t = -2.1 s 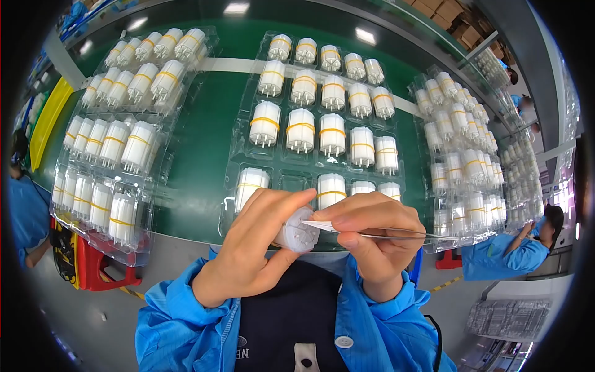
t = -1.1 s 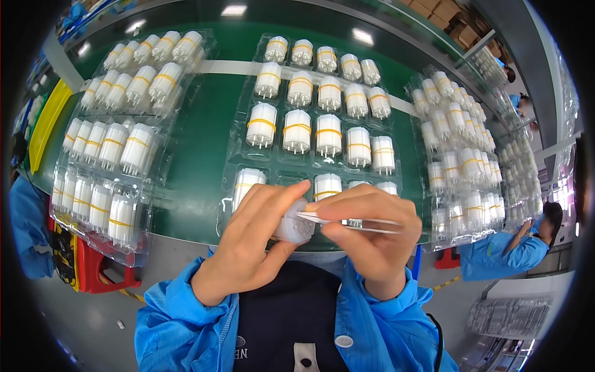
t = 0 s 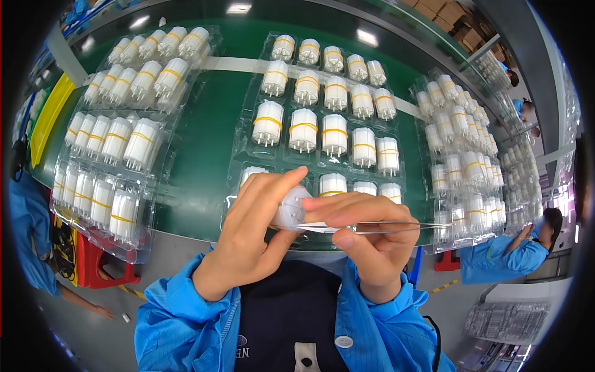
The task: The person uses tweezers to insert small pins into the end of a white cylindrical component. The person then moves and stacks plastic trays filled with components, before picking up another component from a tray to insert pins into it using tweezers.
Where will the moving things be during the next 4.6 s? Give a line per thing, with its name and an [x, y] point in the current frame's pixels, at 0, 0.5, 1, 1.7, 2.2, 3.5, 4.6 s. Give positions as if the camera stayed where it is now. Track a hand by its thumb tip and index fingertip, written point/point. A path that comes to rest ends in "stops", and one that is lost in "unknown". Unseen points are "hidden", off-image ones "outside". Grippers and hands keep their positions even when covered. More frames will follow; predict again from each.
metal tweezers with white tips: [372, 227] [373, 223] [372, 222] [375, 216] [375, 212] [373, 217] [376, 230]
right hand: [328, 234]/[328, 215] [331, 230]/[331, 213] [331, 228]/[330, 212] [335, 225]/[331, 209] [337, 220]/[333, 206] [334, 223]/[330, 209] [336, 236]/[338, 218]

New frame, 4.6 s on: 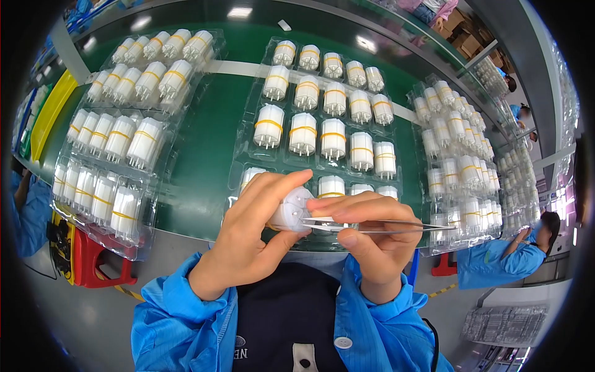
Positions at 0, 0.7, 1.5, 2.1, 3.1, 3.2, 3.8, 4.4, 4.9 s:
metal tweezers with white tips: [374, 227] [370, 244] [376, 241] [373, 236] [373, 228] [373, 227] [379, 220] [376, 217] [382, 223]
left hand: [300, 233]/[307, 176] [296, 230]/[306, 173] [289, 216]/[282, 171] [286, 212]/[286, 176] [282, 211]/[283, 172] [282, 210]/[283, 173] [280, 213]/[289, 177] [280, 213]/[291, 177] [285, 220]/[299, 181]
right hand: [336, 233]/[338, 216] [322, 238]/[322, 224] [332, 236]/[337, 216] [332, 227]/[338, 212] [333, 221]/[334, 204] [332, 220]/[334, 205] [334, 221]/[339, 203] [334, 214]/[336, 199] [331, 220]/[336, 202]

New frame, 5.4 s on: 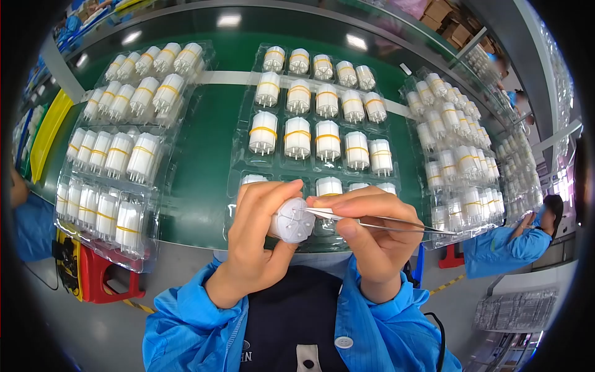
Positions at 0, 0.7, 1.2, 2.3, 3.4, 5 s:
metal tweezers with white tips: [374, 222] [376, 223] [370, 219] [374, 219] [367, 244] [364, 223]
right hand: [333, 222]/[335, 206] [332, 220]/[334, 207] [326, 216]/[326, 204] [326, 218]/[328, 205] [322, 244]/[325, 226] [323, 226]/[324, 211]

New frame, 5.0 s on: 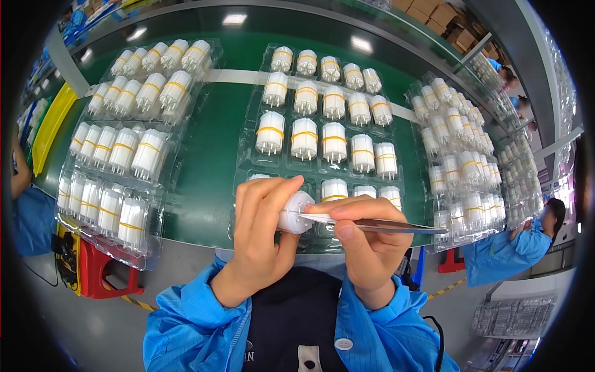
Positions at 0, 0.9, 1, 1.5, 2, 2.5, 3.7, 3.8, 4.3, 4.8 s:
metal tweezers with white tips: [372, 225] [375, 231] [373, 231] [371, 224] [373, 227] [378, 236] [358, 230] [383, 235] [381, 240] [378, 237]
white cylindrical component with yellow band: hidden [300, 216] [300, 216] [297, 212] [300, 213] [300, 229] [300, 223] [299, 219] [303, 213] [299, 212]
right hand: [331, 227]/[333, 212] [332, 232]/[332, 220] [332, 233]/[332, 221] [334, 226]/[333, 212] [321, 225]/[322, 213] [332, 243]/[334, 224] [327, 234]/[326, 215] [336, 241]/[341, 218] [343, 238]/[347, 221] [335, 239]/[339, 221]

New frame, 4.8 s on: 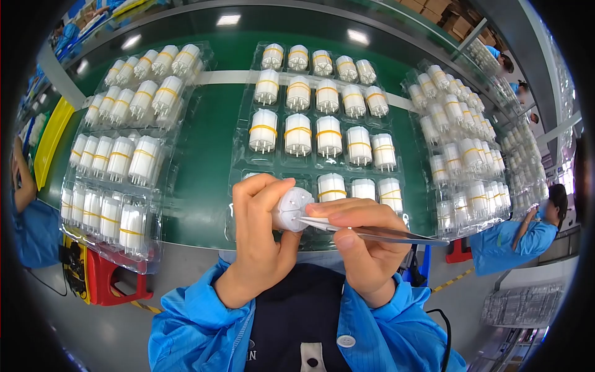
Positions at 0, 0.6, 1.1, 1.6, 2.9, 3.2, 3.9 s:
metal tweezers with white tips: [372, 232] [368, 229] [367, 228] [367, 229] [447, 196] [452, 196] [439, 198]
white cylindrical component with yellow band: [293, 209] [291, 210] [291, 212] [290, 211] [339, 190] [323, 179] [309, 174]
white cylindrical component with yellow band: [332, 189] [332, 189] [332, 189] [332, 189] [332, 189] [332, 189] [340, 208]
left hand: [287, 220]/[288, 181] [284, 222]/[291, 181] [285, 220]/[291, 183] [282, 221]/[291, 183] [341, 209]/[328, 175] [325, 188]/[307, 169] [347, 232]/[347, 203]
right hand: [327, 236]/[330, 218] [326, 229]/[327, 214] [325, 231]/[328, 214] [326, 231]/[327, 214] [447, 194]/[438, 176] [450, 195]/[441, 178] [435, 196]/[428, 177]

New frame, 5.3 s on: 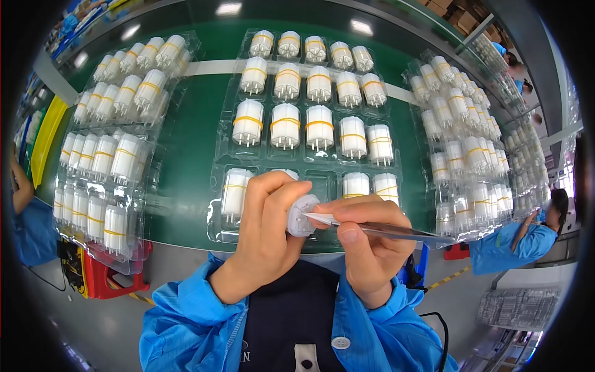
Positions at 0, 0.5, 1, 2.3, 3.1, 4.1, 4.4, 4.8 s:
right hand: [333, 230]/[336, 213] [338, 228]/[338, 211] [331, 224]/[332, 209] [335, 217]/[337, 202] [333, 215]/[334, 203] [328, 226]/[328, 212] [334, 225]/[333, 213] [336, 222]/[333, 211]

